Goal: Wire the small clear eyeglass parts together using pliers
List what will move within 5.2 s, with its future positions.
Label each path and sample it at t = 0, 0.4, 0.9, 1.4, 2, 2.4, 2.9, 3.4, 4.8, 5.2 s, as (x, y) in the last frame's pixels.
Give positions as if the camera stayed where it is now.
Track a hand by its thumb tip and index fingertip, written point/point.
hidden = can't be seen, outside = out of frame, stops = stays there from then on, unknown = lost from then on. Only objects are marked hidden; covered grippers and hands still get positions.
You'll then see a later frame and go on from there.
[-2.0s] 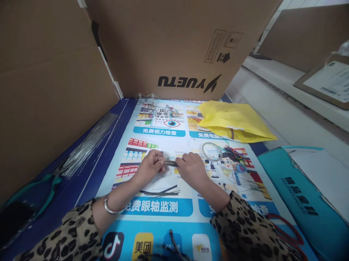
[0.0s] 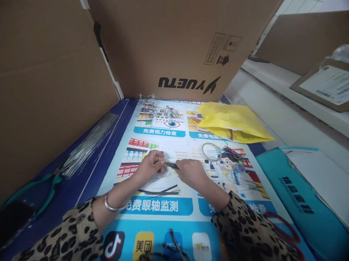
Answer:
small pliers with yellow handles: (174, 166) (175, 166) (175, 166) (175, 166) (178, 164) (177, 163) (176, 165) (175, 158) (184, 157) (184, 157)
right hand: (176, 169)/(180, 169) (175, 169)/(180, 170) (173, 169)/(179, 170) (173, 169)/(179, 170) (174, 167)/(181, 170) (174, 167)/(181, 169) (174, 167)/(179, 169) (170, 163)/(171, 161) (177, 160)/(177, 162) (176, 160)/(177, 162)

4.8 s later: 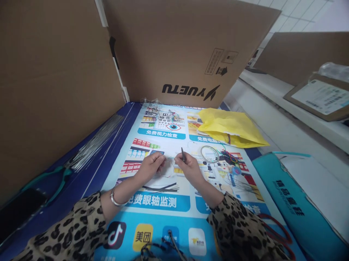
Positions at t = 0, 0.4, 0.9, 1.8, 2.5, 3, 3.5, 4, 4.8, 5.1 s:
small pliers with yellow handles: (184, 157) (183, 156) (183, 158) (185, 153) (171, 186) (176, 181) (187, 170) (188, 163) (184, 149) (182, 148)
small clear parts on thin wire: (168, 162) (167, 162) (168, 162) (168, 160) (159, 160) (163, 159) (168, 163) (170, 161) (177, 151) (176, 151)
left hand: (165, 156)/(164, 163) (164, 156)/(165, 161) (164, 155)/(167, 161) (166, 157)/(166, 163) (156, 150)/(158, 154) (162, 154)/(163, 159) (166, 161)/(167, 164) (166, 160)/(171, 159) (175, 153)/(174, 155) (171, 152)/(172, 154)
right hand: (177, 159)/(177, 161) (176, 159)/(177, 161) (176, 160)/(176, 162) (179, 156)/(177, 156) (172, 189)/(173, 187) (176, 184)/(176, 185) (182, 173)/(182, 175) (184, 166)/(186, 168) (183, 155)/(183, 155) (181, 153)/(181, 153)

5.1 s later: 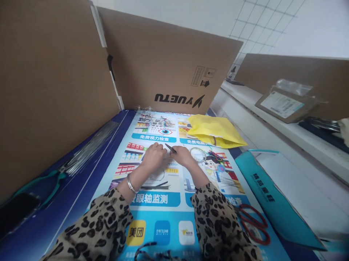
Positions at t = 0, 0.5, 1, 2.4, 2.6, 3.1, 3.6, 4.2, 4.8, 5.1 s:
small pliers with yellow handles: (172, 150) (174, 149) (179, 145) (181, 145) (181, 144) (180, 145) (179, 145) (172, 149) (166, 152) (166, 152)
small clear parts on thin wire: (167, 153) (169, 154) (169, 154) (169, 153) (169, 153) (169, 153) (169, 153) (159, 146) (158, 151) (158, 150)
left hand: (163, 154)/(163, 155) (162, 154)/(163, 155) (166, 151)/(168, 151) (170, 150)/(168, 151) (169, 151)/(168, 151) (170, 151)/(168, 151) (168, 151)/(167, 152) (156, 142)/(154, 144) stops

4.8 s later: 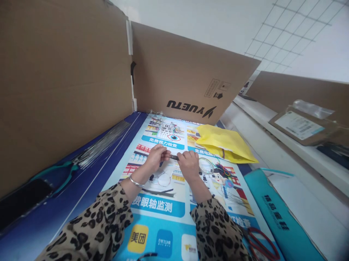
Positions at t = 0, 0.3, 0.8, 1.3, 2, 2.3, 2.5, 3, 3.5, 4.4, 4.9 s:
right hand: (179, 157)/(179, 156) (179, 157)/(178, 156) (180, 157)/(179, 156) (180, 157)/(178, 156) (180, 157)/(178, 155) (180, 157)/(178, 156) (180, 158)/(178, 157) (176, 164)/(179, 165) (181, 157)/(179, 155) (178, 158)/(176, 154) (178, 158)/(176, 155)

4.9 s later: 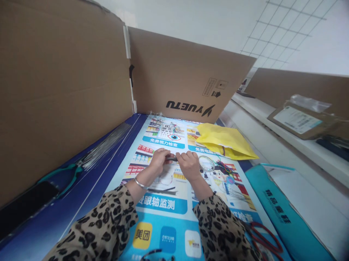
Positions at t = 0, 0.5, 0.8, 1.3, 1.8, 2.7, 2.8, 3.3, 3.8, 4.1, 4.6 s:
small pliers with yellow handles: (173, 159) (173, 159) (173, 159) (174, 159) (174, 159) (176, 162) (176, 163) (182, 160) (181, 159) (182, 160) (185, 160)
small clear parts on thin wire: (167, 157) (167, 157) (167, 157) (167, 157) (169, 156) (172, 159) (173, 159) (173, 155) (175, 156) (176, 157) (170, 167)
left hand: (173, 152)/(169, 153) (172, 152)/(169, 153) (172, 152)/(169, 153) (172, 151)/(169, 153) (173, 150)/(170, 153) (174, 156)/(174, 159) (174, 155)/(174, 158) (173, 153)/(172, 155) (174, 155)/(175, 158) (175, 158)/(176, 158) (169, 173)/(168, 170)
right hand: (179, 157)/(177, 154) (179, 157)/(177, 154) (179, 157)/(177, 154) (179, 157)/(177, 155) (179, 160)/(178, 160) (175, 165)/(177, 166) (176, 165)/(178, 166) (179, 160)/(182, 164) (179, 161)/(182, 164) (180, 160)/(182, 163) (182, 159)/(184, 162)

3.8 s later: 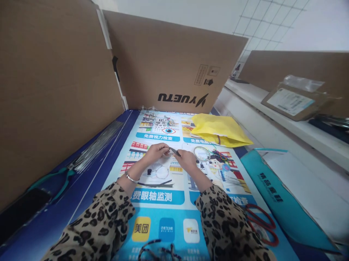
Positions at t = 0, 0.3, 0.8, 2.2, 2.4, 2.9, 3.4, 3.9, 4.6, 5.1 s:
small clear parts on thin wire: (170, 150) (171, 151) (165, 161) stops
left hand: (168, 149)/(170, 151) (169, 152)/(170, 152) (164, 167)/(163, 165) (162, 158)/(157, 157) (162, 156)/(158, 157) (164, 160)/(160, 160) (165, 156)/(162, 157) (165, 157)/(162, 156) (165, 157)/(163, 156) (166, 158)/(167, 158)

